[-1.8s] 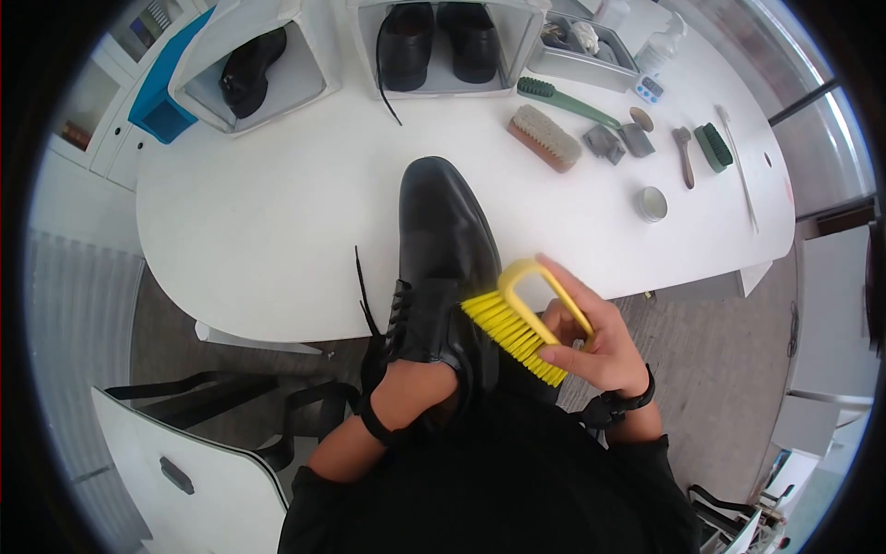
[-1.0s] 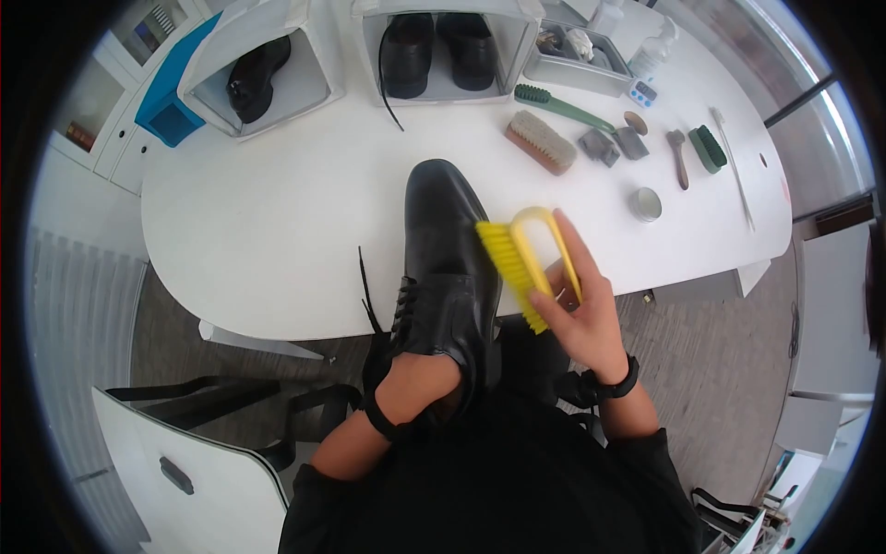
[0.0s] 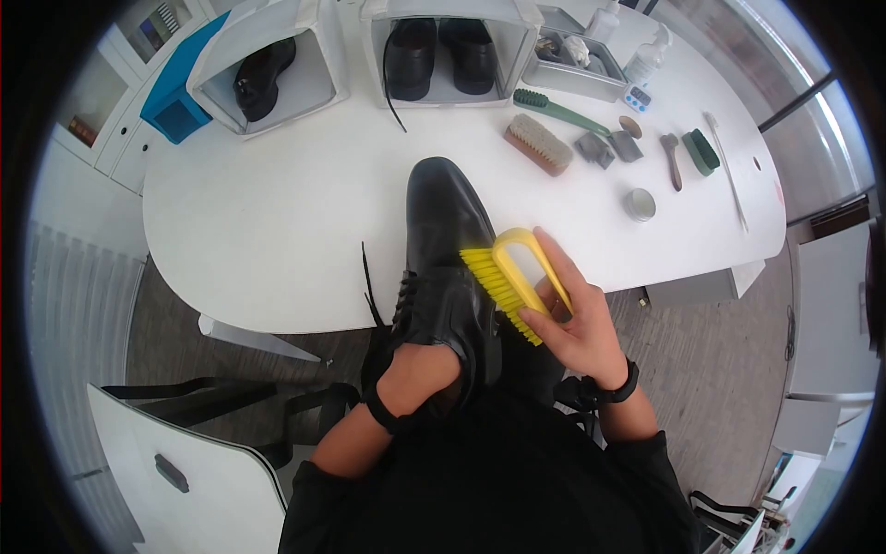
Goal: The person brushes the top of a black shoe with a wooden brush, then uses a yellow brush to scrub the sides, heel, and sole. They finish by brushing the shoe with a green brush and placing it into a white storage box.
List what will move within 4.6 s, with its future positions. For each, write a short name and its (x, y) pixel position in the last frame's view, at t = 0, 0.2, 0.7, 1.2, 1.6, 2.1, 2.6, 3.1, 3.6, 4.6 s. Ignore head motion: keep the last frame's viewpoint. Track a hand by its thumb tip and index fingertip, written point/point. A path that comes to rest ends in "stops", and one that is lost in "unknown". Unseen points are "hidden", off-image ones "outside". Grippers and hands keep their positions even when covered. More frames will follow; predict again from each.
black leather lace-up shoe: (448, 274) (447, 275) (448, 276) (448, 276) (446, 277) (443, 292) (457, 291) (461, 287) (463, 287) (474, 285)
yellow scrub brush with loop handle: (514, 281) (511, 291) (518, 274) (532, 268) (527, 297) (485, 337) (508, 254) (537, 198) (452, 249) (405, 196)
left hand: (473, 319)/(467, 285) (473, 324)/(464, 282) (476, 325)/(467, 287) (478, 327)/(464, 286) (478, 328)/(460, 282) (478, 335)/(475, 301) (477, 343)/(479, 308) (481, 344)/(476, 302) (481, 340)/(482, 298) (481, 370)/(482, 367)
right hand: (528, 315)/(539, 230) (528, 323)/(537, 237) (532, 300)/(548, 221) (536, 295)/(561, 219) (533, 313)/(556, 232) (516, 340)/(525, 257) (540, 277)/(542, 190) (544, 237)/(550, 147) (524, 250)/(516, 157) (531, 199)/(499, 122)

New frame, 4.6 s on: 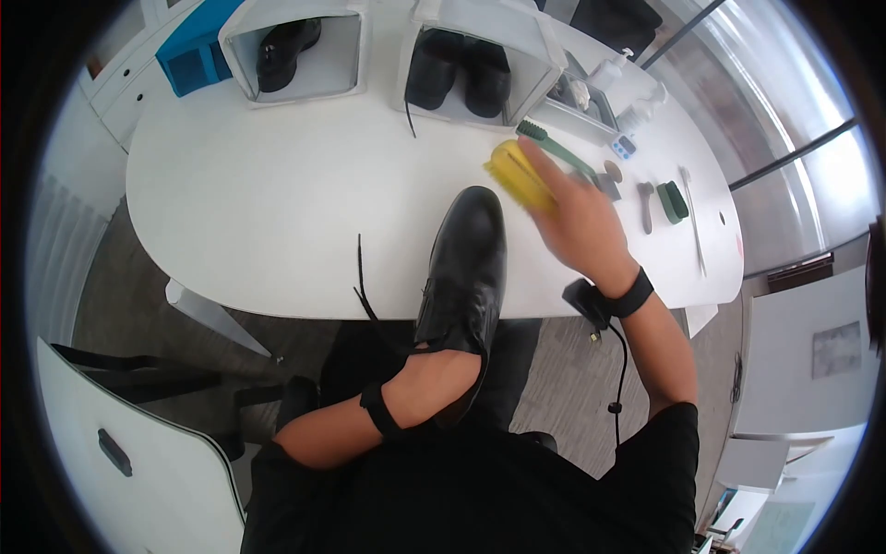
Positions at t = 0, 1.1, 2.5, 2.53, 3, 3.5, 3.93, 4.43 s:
black leather lace-up shoe: (462, 291) (455, 293) (430, 266) (425, 260) (425, 263) (420, 262) (419, 268) (426, 219)
yellow scrub brush with loop handle: (521, 176) (618, 171) (603, 157) stops
long-handled light green brush: (561, 152) (561, 152) (577, 108) (574, 110) (549, 215) (510, 182) (491, 234) (534, 151)
left hand: (461, 373)/(461, 371) (450, 375)/(450, 376) (420, 349)/(416, 348) (416, 343)/(411, 342) (415, 338)/(409, 339) (410, 332)/(407, 332) (408, 333)/(404, 334) (411, 256)/(401, 257)
right hand: (534, 218)/(523, 145) (618, 171)/(627, 153) (572, 137)/(570, 132) (574, 132)/(573, 128) (522, 230)/(522, 254) (481, 189)/(496, 219) (462, 228)/(494, 256) (495, 161)/(498, 173)

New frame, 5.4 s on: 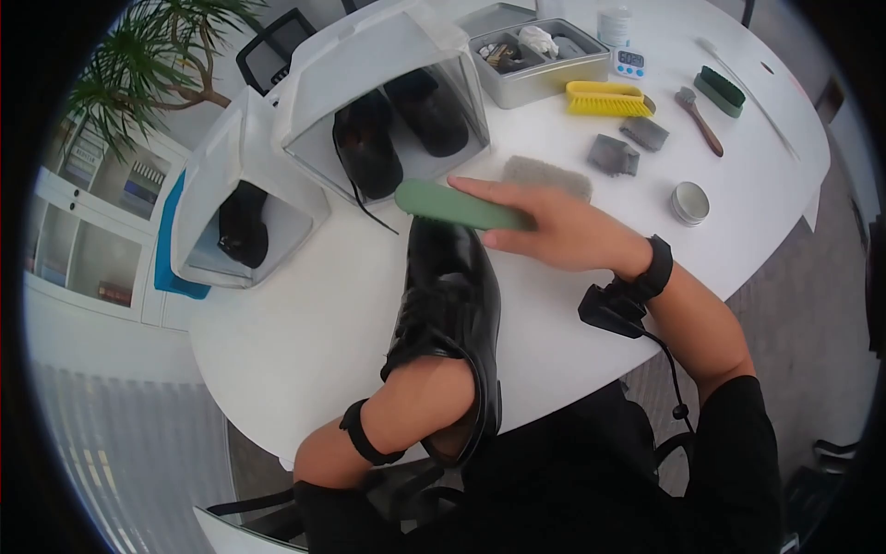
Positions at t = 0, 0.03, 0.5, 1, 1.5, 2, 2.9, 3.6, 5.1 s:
long-handled light green brush: (487, 213) (486, 216) (500, 186) (490, 198) (480, 246) (501, 251) (494, 259) (505, 220) (488, 273)
wooden block brush with beige bristles: (547, 179) (547, 179) (576, 165) (560, 167) stops
right hand: (489, 241)/(454, 177) (489, 244)/(451, 182) (497, 210)/(478, 168) (492, 221)/(473, 180) (482, 254)/(452, 212) (509, 250)/(482, 213) (504, 267)/(471, 229) (505, 249)/(478, 207) (502, 282)/(467, 241)

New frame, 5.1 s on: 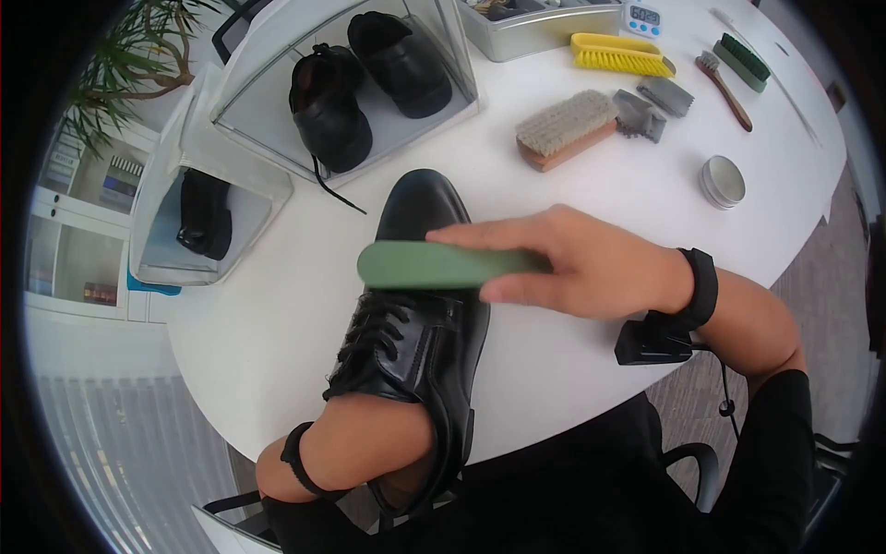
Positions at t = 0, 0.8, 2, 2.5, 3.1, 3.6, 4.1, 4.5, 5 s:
long-handled light green brush: (475, 267) (479, 256) (502, 192) (478, 253) (494, 199) stops
right hand: (494, 280)/(447, 224) (497, 271)/(453, 214) (510, 230)/(478, 178) (497, 265)/(454, 211) (504, 232)/(466, 174) (504, 220)/(471, 165) stops

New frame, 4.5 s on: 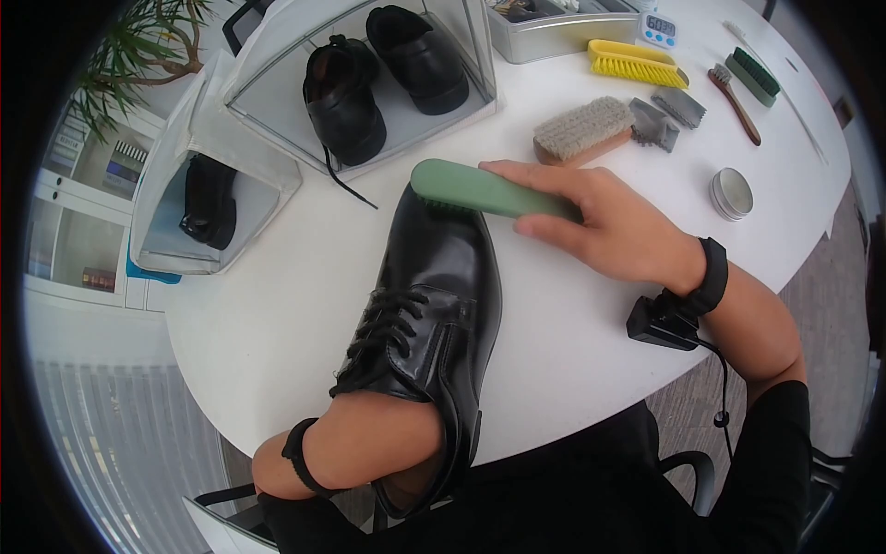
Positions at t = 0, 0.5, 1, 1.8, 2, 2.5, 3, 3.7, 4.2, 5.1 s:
black leather lace-up shoe: (426, 331) (427, 331) (426, 332) (431, 337) (441, 334) (231, 309) (237, 226) (229, 186) stops
black leather lace-up shoe: (209, 202) (209, 202) (209, 202) (209, 202) (209, 202) (209, 202) (202, 202) (189, 201) (216, 212) (454, 400)
long-handled light green brush: (512, 197) (512, 197) (512, 197) (508, 266) (518, 205) (537, 208) (542, 213) (543, 219) (528, 217) (539, 202)
left hand: (418, 407)/(426, 393) (420, 409)/(427, 391) (429, 418)/(435, 385) (456, 399)/(429, 349) (427, 445)/(425, 442) (257, 361)/(249, 301) (231, 196)/(239, 196) (224, 229)/(212, 197) (212, 228)/(195, 204) (466, 525)/(441, 506)
right hand: (521, 225)/(487, 166) (521, 226)/(486, 168) (522, 226)/(488, 166) (526, 292)/(471, 230) (528, 240)/(489, 181) (545, 233)/(514, 192) (546, 236)/(525, 199) (545, 244)/(531, 210) (541, 248)/(525, 210) (606, 225)/(600, 207)

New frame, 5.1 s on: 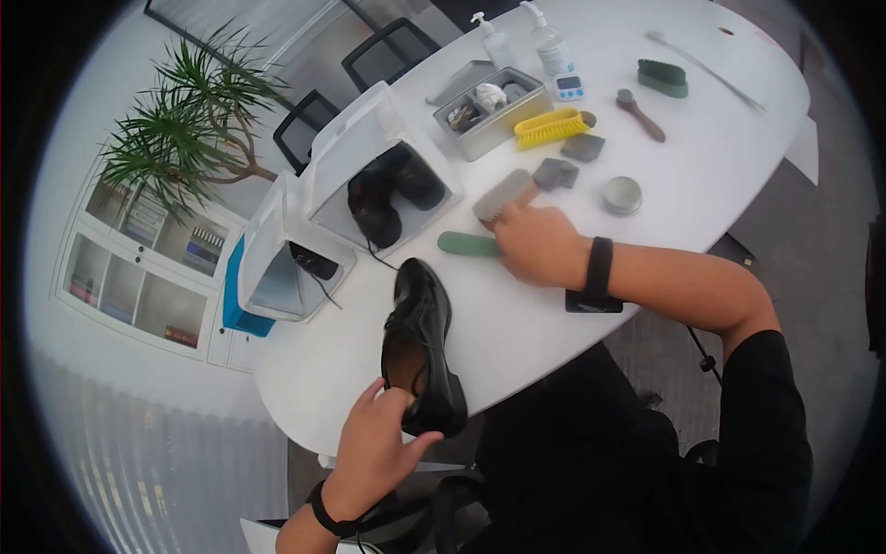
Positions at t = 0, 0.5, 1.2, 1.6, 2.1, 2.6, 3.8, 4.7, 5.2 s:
black leather lace-up shoe: (419, 343) (411, 330) (416, 309) (386, 342) (391, 359) (389, 346) (380, 294) (363, 306) (358, 308)
yellow scrub brush with loop handle: (551, 127) (551, 127) (554, 132) (523, 142) (394, 265) (397, 273) (364, 194) (264, 249) (303, 287)
left hand: (432, 435)/(409, 402) (408, 368)/(408, 361) (424, 330)/(429, 326) (395, 363)/(401, 352) (386, 404)/(392, 383) (411, 366)/(415, 345) (415, 342)/(399, 309) (406, 342)/(394, 315) (390, 321)/(386, 297)
right hand: (514, 247)/(513, 238) (591, 113)/(590, 105) (571, 115)/(569, 109) (554, 111)/(546, 107) (403, 271)/(417, 260) (417, 302)/(423, 280) (409, 206)/(414, 132) (326, 234)/(274, 188) (369, 280)/(317, 227)

